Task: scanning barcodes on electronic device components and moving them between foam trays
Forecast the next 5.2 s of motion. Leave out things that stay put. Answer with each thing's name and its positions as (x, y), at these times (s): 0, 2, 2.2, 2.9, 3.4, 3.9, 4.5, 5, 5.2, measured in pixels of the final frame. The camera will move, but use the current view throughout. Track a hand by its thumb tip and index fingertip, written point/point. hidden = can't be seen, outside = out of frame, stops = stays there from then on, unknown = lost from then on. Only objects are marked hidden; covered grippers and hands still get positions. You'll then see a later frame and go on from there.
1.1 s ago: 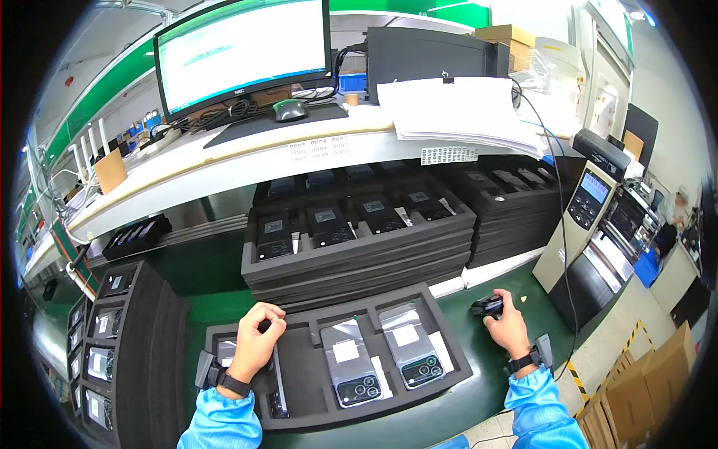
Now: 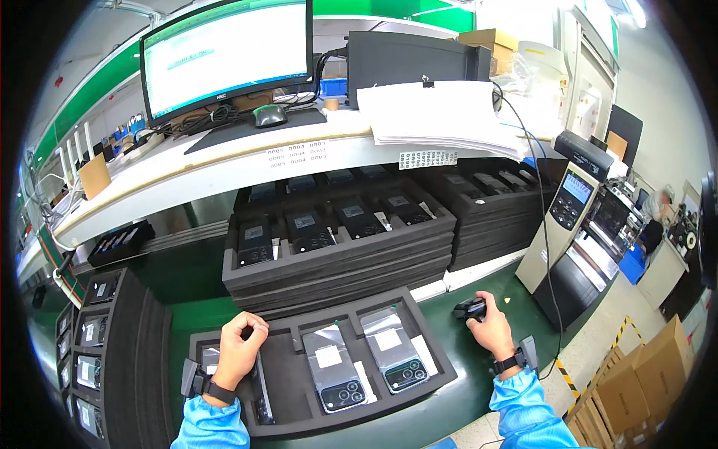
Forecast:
black barcode scanner: (471, 310) (482, 312) (481, 313) (476, 316) (478, 291) (247, 374) (437, 334) (493, 307) (489, 304)
smartphone in clear sleeve: (259, 388) (259, 394) (259, 390) (275, 390) (266, 383) stops
smartphone in clear sleeve: (210, 360) (210, 360) (210, 360) (210, 360) (228, 390) (227, 385) (229, 387) (225, 387) (219, 385)
white printed label: hidden (521, 273) (414, 302) (296, 394) stops
left hand: (264, 328)/(261, 333) (279, 324)/(278, 320) (273, 326)/(274, 314) (297, 339)/(282, 319) (231, 338)/(224, 327) (204, 324)/(218, 326) (244, 359)/(224, 324) (234, 350)/(221, 326) (223, 342)/(213, 319)
right hand: (473, 322)/(480, 294) (513, 295)/(511, 291) (429, 325)/(422, 334) (469, 325)/(491, 297) (469, 309)/(461, 300) (235, 403)/(238, 399) (433, 367)/(433, 343) (491, 325)/(495, 319) (487, 318)/(492, 313)

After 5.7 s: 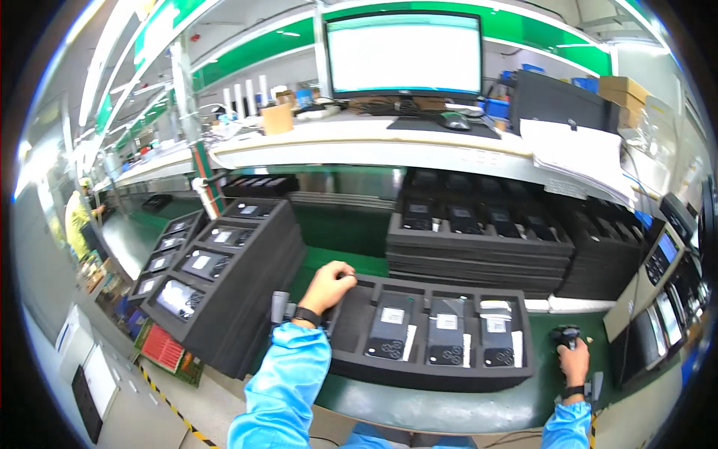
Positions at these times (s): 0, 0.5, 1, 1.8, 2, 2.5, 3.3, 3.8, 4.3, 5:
black foam tray with four phones: (420, 330) (420, 330) (420, 330) (420, 330) (420, 330) (420, 330) (420, 330) (420, 330) (425, 322) (480, 223)
smartphone in clear sleeve: (390, 327) (390, 327) (390, 327) (390, 327) (390, 327) (390, 327) (390, 327) (390, 327) (395, 317) (459, 208)
smartphone in clear sleeve: (330, 314) (336, 314) (334, 321) (332, 321) (334, 323) (334, 324) (335, 319) (341, 318) (338, 308) (413, 203)
white printed label: (409, 342) (409, 342) (409, 342) (409, 342) (409, 342) (409, 342) (409, 342) (409, 342) (409, 336) (473, 219)
white printed label: hidden hidden hidden (675, 310) (676, 309) (677, 315) (341, 326) (352, 337) (347, 328) (425, 216)
left hand: (352, 280)/(351, 276) (354, 281)/(351, 277) (355, 286)/(351, 282) (355, 288)/(351, 282) (355, 288)/(351, 282) (356, 288)/(351, 283) (355, 281)/(351, 265) (336, 297)/(329, 268) (293, 329)/(297, 317) (404, 236)/(387, 218)
right hand: (562, 350)/(570, 344) (566, 345)/(569, 342) (567, 348)/(578, 340) (665, 310)/(662, 307) (668, 303)/(663, 301) (664, 316)/(660, 324) (340, 339)/(351, 351) (528, 355)/(538, 343) (538, 345)/(544, 341) (566, 237)/(570, 230)

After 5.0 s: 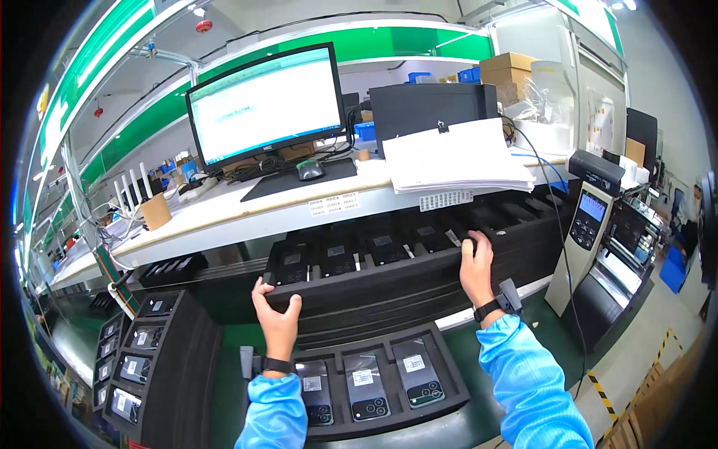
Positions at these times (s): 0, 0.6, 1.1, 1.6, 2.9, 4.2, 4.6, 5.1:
black barcode scanner: (491, 339) (491, 339) (491, 339) (491, 339) (443, 365) (488, 334) stops
left hand: (293, 299)/(270, 288) (303, 300)/(273, 284) (301, 305)/(279, 292) (312, 317)/(287, 302) (414, 348)/(420, 336) (429, 339)/(419, 330) stops
right hand: (469, 241)/(472, 232) (478, 244)/(479, 238) (471, 263)/(477, 245) (464, 282)/(471, 257) (445, 377)/(442, 382) (493, 344)/(496, 341) stops

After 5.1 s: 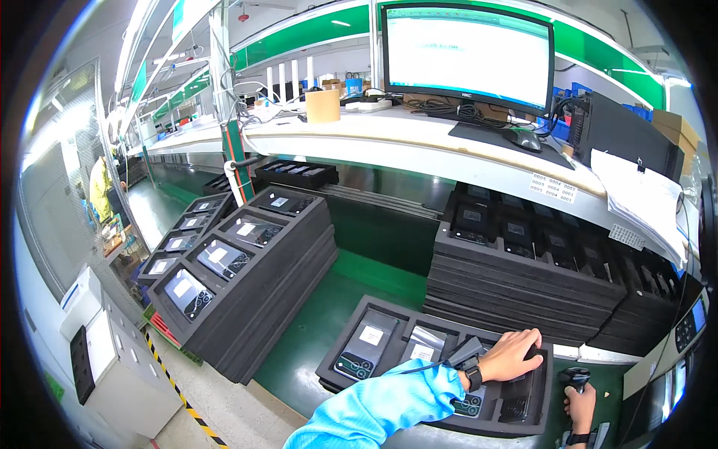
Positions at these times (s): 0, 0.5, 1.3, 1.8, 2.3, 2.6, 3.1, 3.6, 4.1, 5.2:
black barcode scanner: (577, 379) (576, 380) (576, 379) (575, 386) (575, 386) (575, 386) (575, 386) (576, 382) (501, 386) (580, 403)
smartphone in clear sleeve: (470, 400) (470, 400) (470, 400) (470, 400) (470, 400) (470, 400) (470, 400) (470, 400) (470, 382) (471, 380)
white printed label: hidden hidden hidden hidden hidden (628, 386) (537, 396) stops
left hand: (538, 359)/(535, 345) (538, 359)/(535, 345) (538, 358)/(535, 345) (539, 358)/(534, 345) (541, 357)/(536, 343) (537, 361)/(535, 345) (531, 368)/(533, 348) (515, 363)/(521, 339) (488, 349)/(481, 337) (493, 344)/(484, 336)
right hand: (570, 391)/(572, 390) (571, 390)/(572, 389) (571, 390)/(573, 389) (657, 370)/(663, 366) unknown

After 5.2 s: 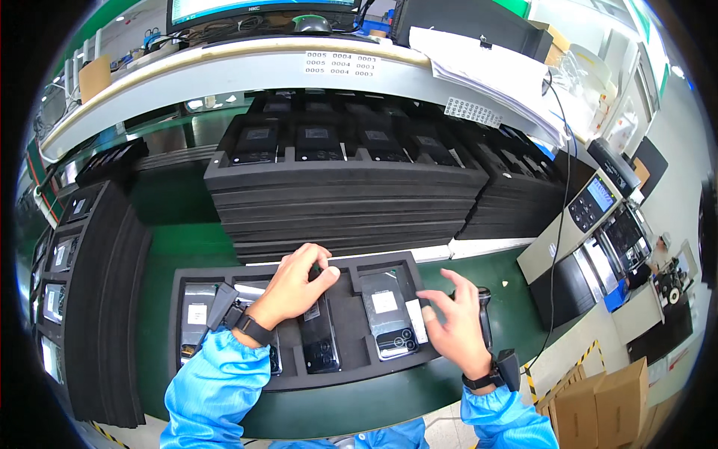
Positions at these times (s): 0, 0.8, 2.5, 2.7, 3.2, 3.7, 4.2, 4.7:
white printed label: hidden hidden (603, 246) (604, 250) (602, 260) (354, 330) (356, 339) (356, 339)
left hand: (335, 274)/(322, 267) (334, 275)/(321, 268) (329, 264)/(334, 260) (317, 272)/(329, 263) (308, 271)/(322, 265) (312, 267)/(311, 267) (339, 291)/(336, 276) (283, 314)/(267, 290)
right hand: (433, 313)/(428, 295) (421, 306)/(414, 306) (591, 243)/(588, 233) (591, 244)/(584, 242) (588, 252)/(583, 261) (368, 346)/(376, 356) (429, 322)/(437, 335) (478, 316)/(482, 313)

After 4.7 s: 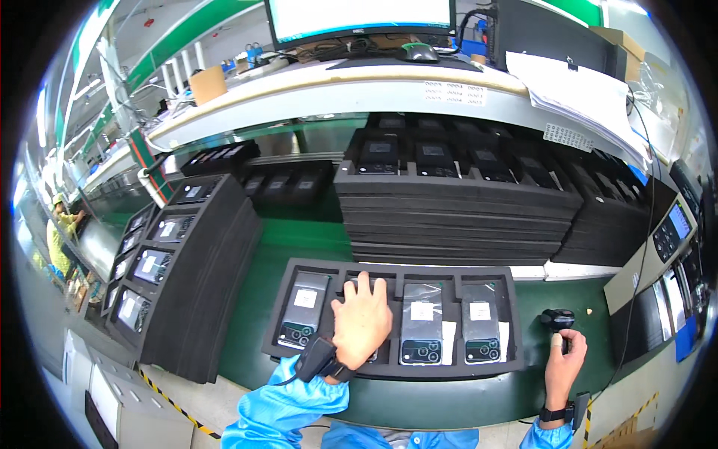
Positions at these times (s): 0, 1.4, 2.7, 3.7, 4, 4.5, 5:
black barcode scanner: (560, 323) (560, 319) (560, 318) (538, 313) (401, 306) (496, 329) (573, 320)
smartphone in clear sleeve: (359, 314) (365, 297) (365, 297) (365, 297) (364, 299) (372, 310) (366, 323)
black foam tray with four phones: (286, 183) (296, 182) (184, 205) (145, 248) stops
left hand: (385, 311)/(375, 287) (318, 194)/(304, 191) (121, 219)/(125, 207) (210, 299)/(211, 294) (367, 256)/(367, 252) (386, 271)/(379, 268) (392, 288)/(380, 266)
right hand: (558, 339)/(562, 338) (561, 341)/(569, 334) (561, 335)/(566, 326) (529, 322)/(517, 312) (389, 320)/(388, 325) (485, 348)/(479, 351) (565, 335)/(569, 330)

